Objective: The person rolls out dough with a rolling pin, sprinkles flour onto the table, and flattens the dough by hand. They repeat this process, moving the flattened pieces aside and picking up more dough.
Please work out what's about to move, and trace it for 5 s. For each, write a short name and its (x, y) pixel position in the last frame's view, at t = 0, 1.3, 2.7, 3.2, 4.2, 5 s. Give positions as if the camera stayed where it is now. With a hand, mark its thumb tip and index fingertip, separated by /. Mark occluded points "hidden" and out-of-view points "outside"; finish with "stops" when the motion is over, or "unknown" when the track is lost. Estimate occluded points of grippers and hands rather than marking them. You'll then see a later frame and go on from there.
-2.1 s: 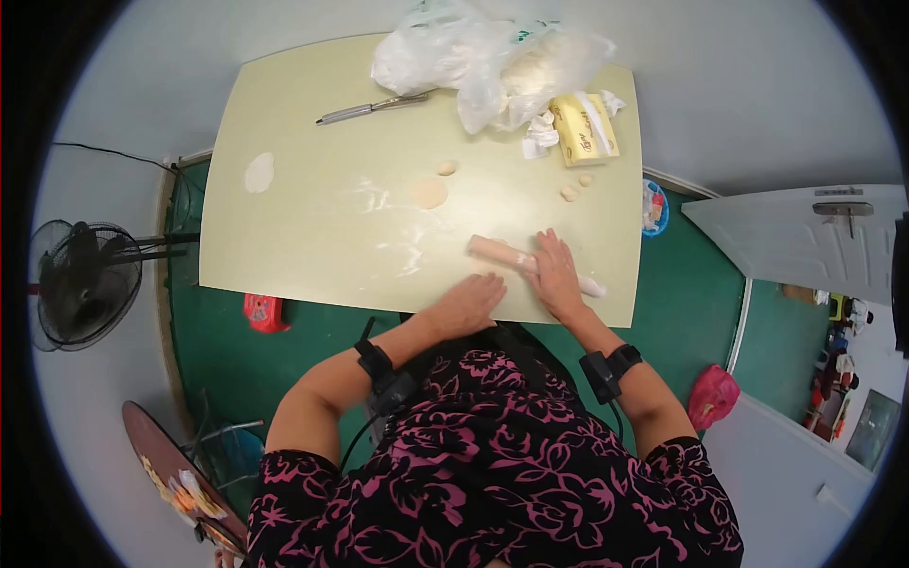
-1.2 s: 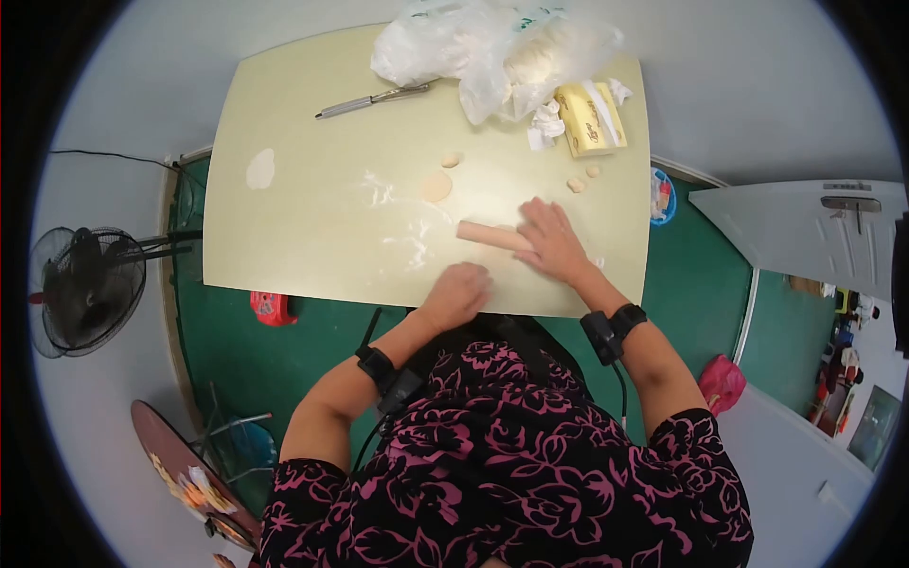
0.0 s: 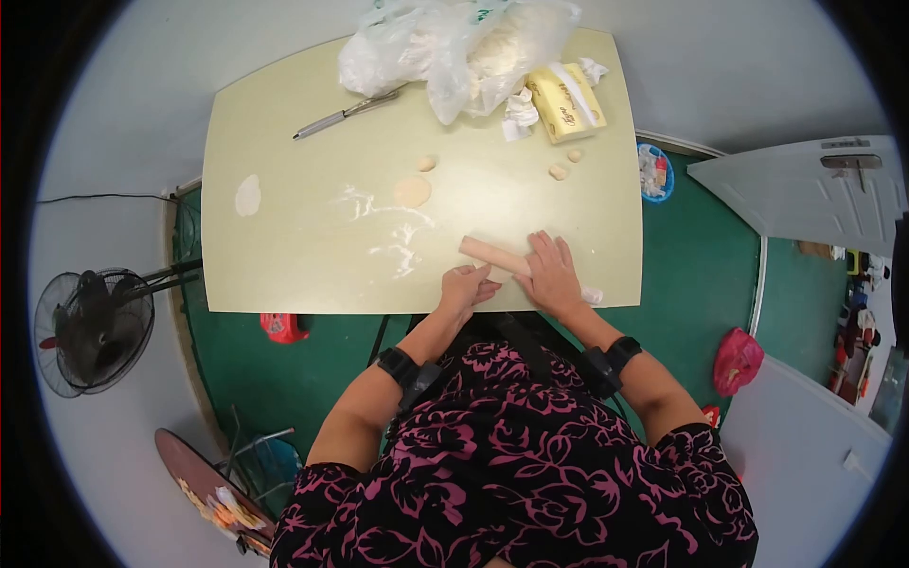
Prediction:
wooden rolling pin: (531, 270) (529, 263) (563, 246) stops
flat round dough piece: (497, 271) (494, 267) (299, 194) (278, 182) stops
flat round dough piece: (413, 192) (413, 192) (413, 192) (413, 192) (410, 181) (405, 228)
left hand: (488, 264)/(487, 273) (476, 263)/(477, 265) (289, 196)/(283, 192) (297, 211)/(291, 210) (421, 187)/(415, 181) (423, 255)/(409, 237)
right hand: (516, 279)/(529, 257) (516, 272)/(518, 243) (551, 245)/(568, 230) stops

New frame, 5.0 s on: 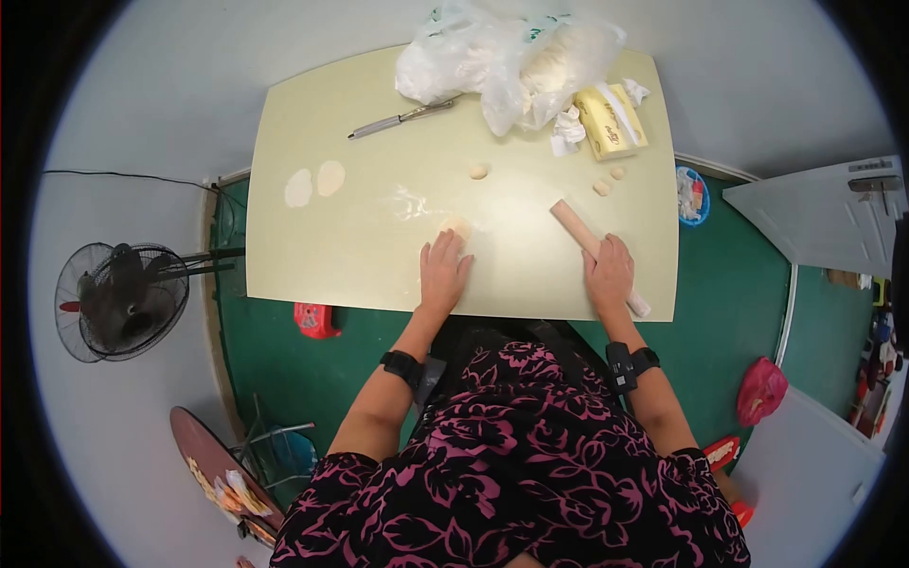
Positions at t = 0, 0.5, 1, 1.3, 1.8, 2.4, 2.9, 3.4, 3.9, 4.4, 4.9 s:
flat round dough piece: (454, 231) (444, 219) (441, 218) (449, 221) (442, 244) (434, 230) (457, 226) (447, 225) (453, 218) (521, 256) (517, 237)
left hand: (470, 259)/(458, 241) (466, 232)/(434, 213) (438, 225)/(425, 222) (442, 224)/(429, 223) (444, 253)/(443, 244) (443, 242)/(412, 224) (462, 238)/(465, 219) (459, 230)/(440, 221) (459, 218)/(443, 205) (523, 244)/(515, 237) (522, 244)/(511, 241)

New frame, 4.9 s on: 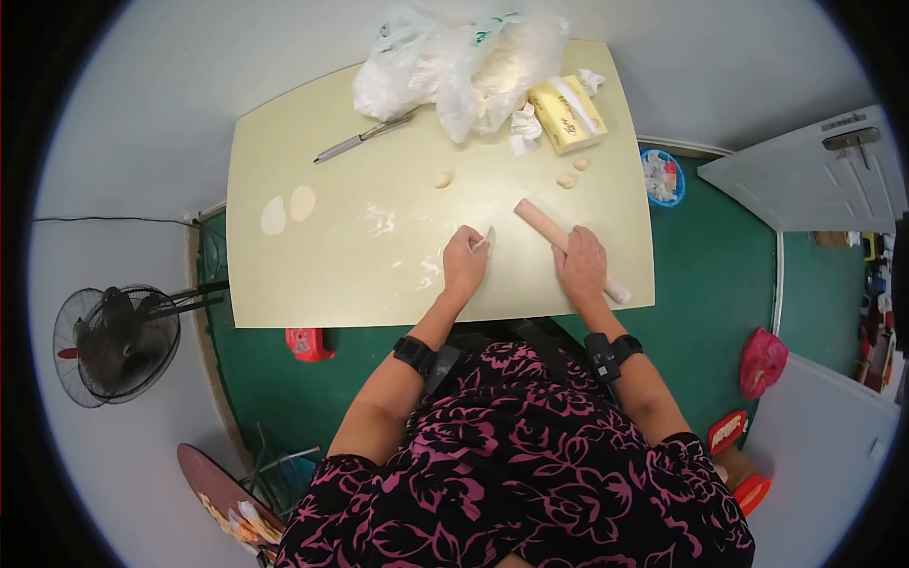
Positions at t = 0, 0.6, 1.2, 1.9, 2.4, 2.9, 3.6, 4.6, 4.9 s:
wooden rolling pin: (572, 250) (572, 250) (546, 265) (538, 258) (545, 267) (544, 261) (549, 241) (539, 255) (539, 249)
flat round dough piece: (484, 240) (497, 258) (485, 256) (483, 255) (490, 264) (496, 256) (500, 240) (501, 263) (504, 266)
left hand: (490, 246)/(479, 245) (511, 305)/(500, 251) (496, 304)/(485, 265) (490, 302)/(483, 265) (497, 310)/(497, 270) (504, 308)/(495, 267) (520, 297)/(513, 252) (498, 320)/(499, 277) (495, 323)/(497, 280)
right hand: (557, 250)/(571, 236) (557, 249)/(571, 236) (531, 272)/(541, 250) (522, 268)/(528, 241) (529, 273)/(538, 251) (523, 265)/(532, 227) (529, 244)/(541, 227) (517, 253)/(525, 217) (516, 255)/(523, 217)

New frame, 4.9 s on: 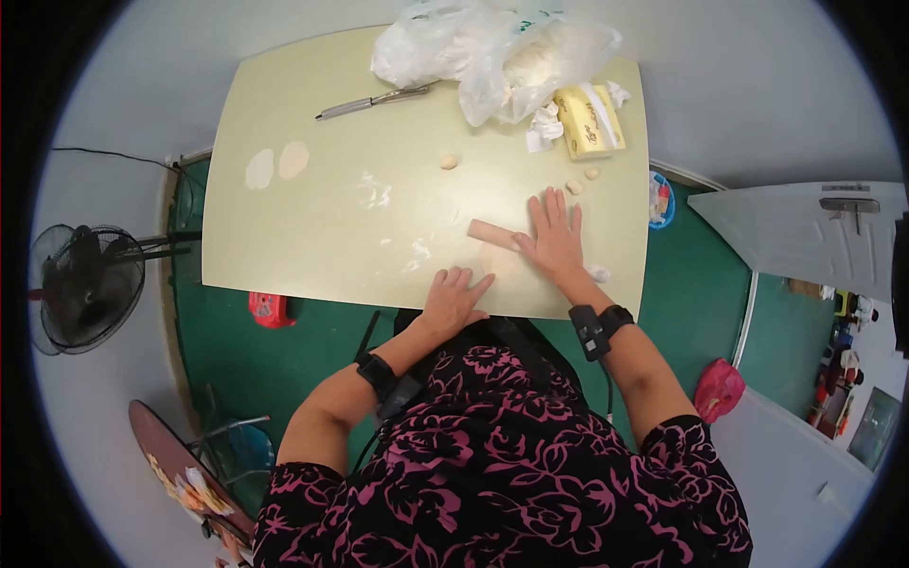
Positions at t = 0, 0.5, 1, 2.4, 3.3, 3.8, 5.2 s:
wooden rolling pin: (538, 250) (541, 243) (544, 263) (541, 256) (537, 253) (554, 237) (532, 232)
flat round dough piece: (500, 261) (496, 254) (497, 258) (489, 253) (488, 246) (504, 249) (489, 260)
left hand: (481, 318)/(491, 275) (482, 310)/(489, 270) (492, 312)/(503, 270) (497, 306)/(488, 258) (479, 311)/(480, 267) (504, 320)/(507, 267) (476, 323)/(478, 278)
right hand: (513, 253)/(527, 215) (520, 241)/(532, 208) (528, 265)/(540, 247) (523, 261)/(530, 237) (513, 245)/(528, 206) (534, 242)/(546, 224) (509, 247)/(511, 218)

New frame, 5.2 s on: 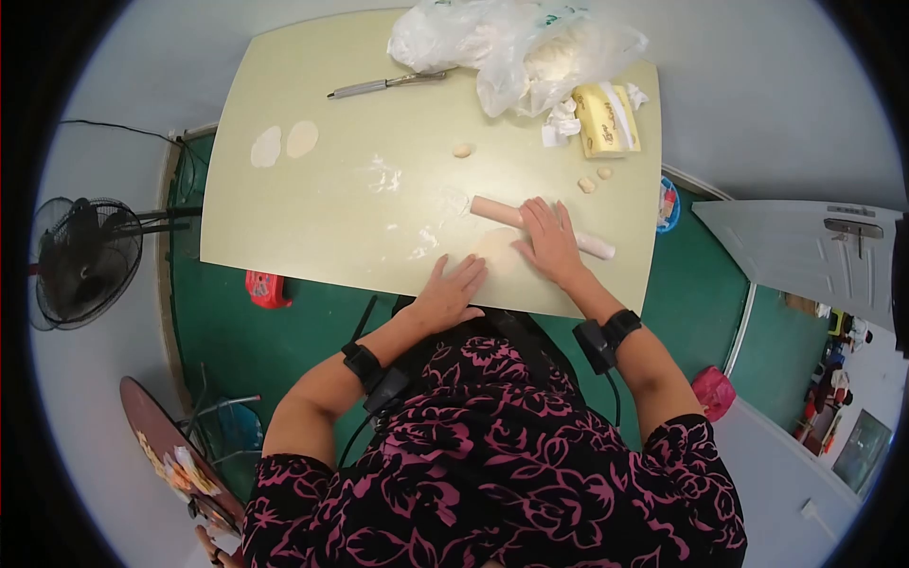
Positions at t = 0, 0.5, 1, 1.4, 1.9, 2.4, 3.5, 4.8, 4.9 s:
wooden rolling pin: (543, 227) (544, 245) (545, 241) (553, 240) (563, 240) (536, 248) (550, 223) (574, 229) (573, 230)
flat round dough piece: (497, 253) (502, 253) (501, 248) (498, 249) (503, 253) (492, 254) (501, 243) (411, 162) (415, 163)
left hand: (480, 315)/(485, 270) (500, 312)/(508, 266) (499, 315)/(509, 270) (494, 317)/(505, 273) (472, 323)/(493, 288) (486, 326)/(496, 283) (493, 248)/(482, 231) (396, 160)/(379, 153) (404, 159)/(388, 156)
right hand: (518, 240)/(522, 212) (530, 254)/(531, 229) (520, 244)/(538, 207) unknown

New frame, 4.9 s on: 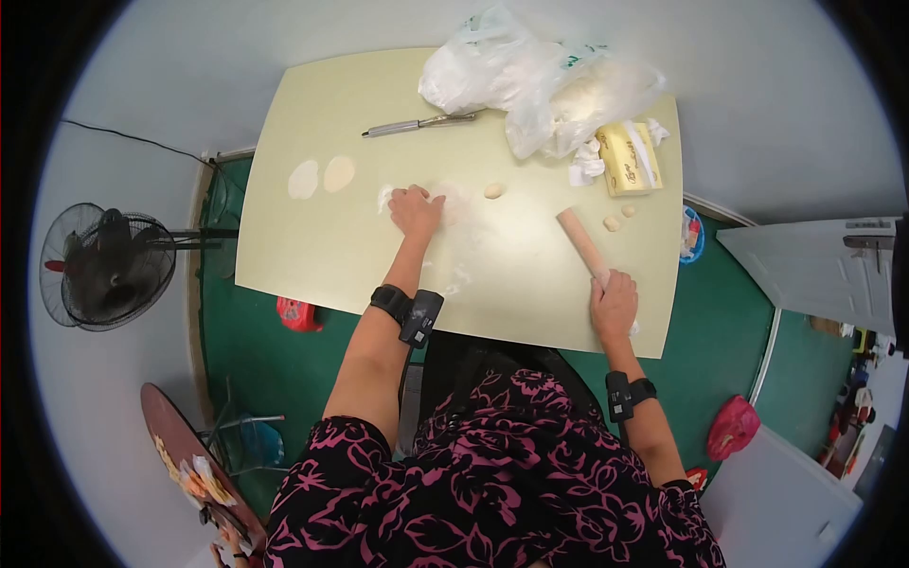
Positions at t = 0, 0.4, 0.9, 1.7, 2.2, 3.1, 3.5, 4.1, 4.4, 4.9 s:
wooden rolling pin: (598, 268) (600, 271) (600, 271) (599, 270) (599, 270) (551, 294) (554, 283) (565, 283) (571, 278) (558, 275)
flat round dough piece: (447, 203) (450, 206) (437, 204) (454, 242) (552, 295) (517, 270) (518, 272) (518, 279) (520, 262) (522, 272)
left hand: (437, 199)/(422, 195) (429, 196)/(415, 192) (435, 189)/(434, 181) (440, 234)/(435, 224) (538, 278)/(539, 267) (511, 321)/(514, 289) (520, 330)/(523, 300) (516, 329)/(520, 295) (521, 308)/(523, 264) (511, 325)/(515, 288)
right hand: (595, 282)/(610, 272) (596, 283)/(611, 274) (596, 282)/(611, 275) (596, 281)/(610, 274) (594, 281)/(610, 274) (546, 309)/(563, 273) (549, 300)/(563, 267) (562, 297)/(578, 283) (567, 292)/(583, 279) (559, 269)/(581, 241)

